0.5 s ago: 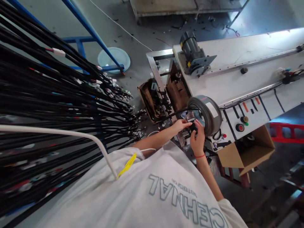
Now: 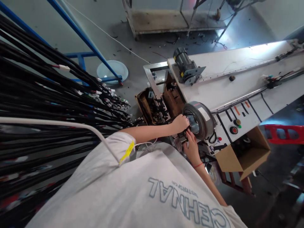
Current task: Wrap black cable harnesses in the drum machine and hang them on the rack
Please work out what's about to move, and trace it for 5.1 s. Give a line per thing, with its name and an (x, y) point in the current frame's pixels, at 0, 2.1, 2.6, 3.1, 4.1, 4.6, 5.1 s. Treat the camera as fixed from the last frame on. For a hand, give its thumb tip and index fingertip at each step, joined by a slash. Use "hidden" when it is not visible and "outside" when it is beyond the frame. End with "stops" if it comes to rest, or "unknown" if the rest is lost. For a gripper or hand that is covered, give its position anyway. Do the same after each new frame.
black cable harness: (188, 129) (178, 132) (176, 131) (177, 128) (176, 128) (179, 127) (182, 129)
left hand: (187, 126)/(186, 126) (165, 140)/(164, 140) (164, 138)/(162, 140) (172, 129)/(170, 132) (170, 139)/(165, 141) (176, 131)/(174, 133) (178, 129)/(178, 134)

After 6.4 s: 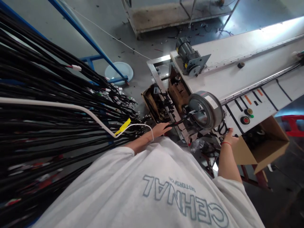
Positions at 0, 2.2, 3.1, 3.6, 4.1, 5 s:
black cable harness: (182, 120) (189, 118) (227, 101) (242, 95) (287, 83) (287, 83)
left hand: (172, 128)/(170, 129) (180, 123)/(179, 120) (188, 118)/(190, 127) (190, 119)/(190, 113) (191, 106)/(187, 103) (184, 109)/(182, 108)

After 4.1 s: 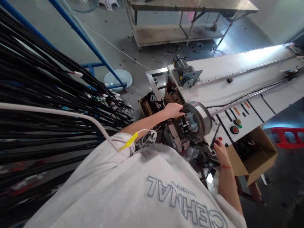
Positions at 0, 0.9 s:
left hand: (184, 114)/(180, 112) (178, 116)/(176, 116)

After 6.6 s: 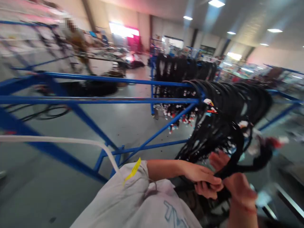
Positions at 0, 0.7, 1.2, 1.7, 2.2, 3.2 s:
black cable harness with coloured connectors: (219, 176) outside (230, 205) outside outside outside
left hand: (222, 179)/(208, 183) outside (226, 191)/(217, 185) outside/(228, 225) outside outside
right hand: (243, 180)/(226, 156) outside outside outside outside outside

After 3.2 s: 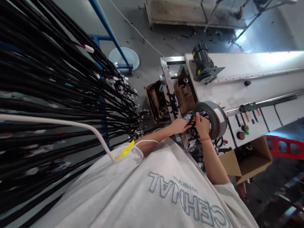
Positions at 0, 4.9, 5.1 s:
black cable harness with coloured connectors: (190, 123) (176, 125) (190, 123)
black-handled scissors: (219, 142) (219, 135) (219, 134)
left hand: (190, 126)/(186, 125) (177, 128)/(173, 129) (193, 125)/(188, 127)
right hand: (195, 115)/(192, 122) (210, 140)/(212, 135) (223, 140)/(231, 142)

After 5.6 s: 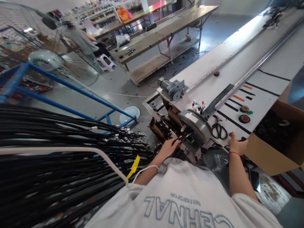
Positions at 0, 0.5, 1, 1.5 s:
left hand: (178, 141)/(175, 147) (178, 141)/(177, 146) (174, 147)/(174, 151) (177, 146)/(177, 149)

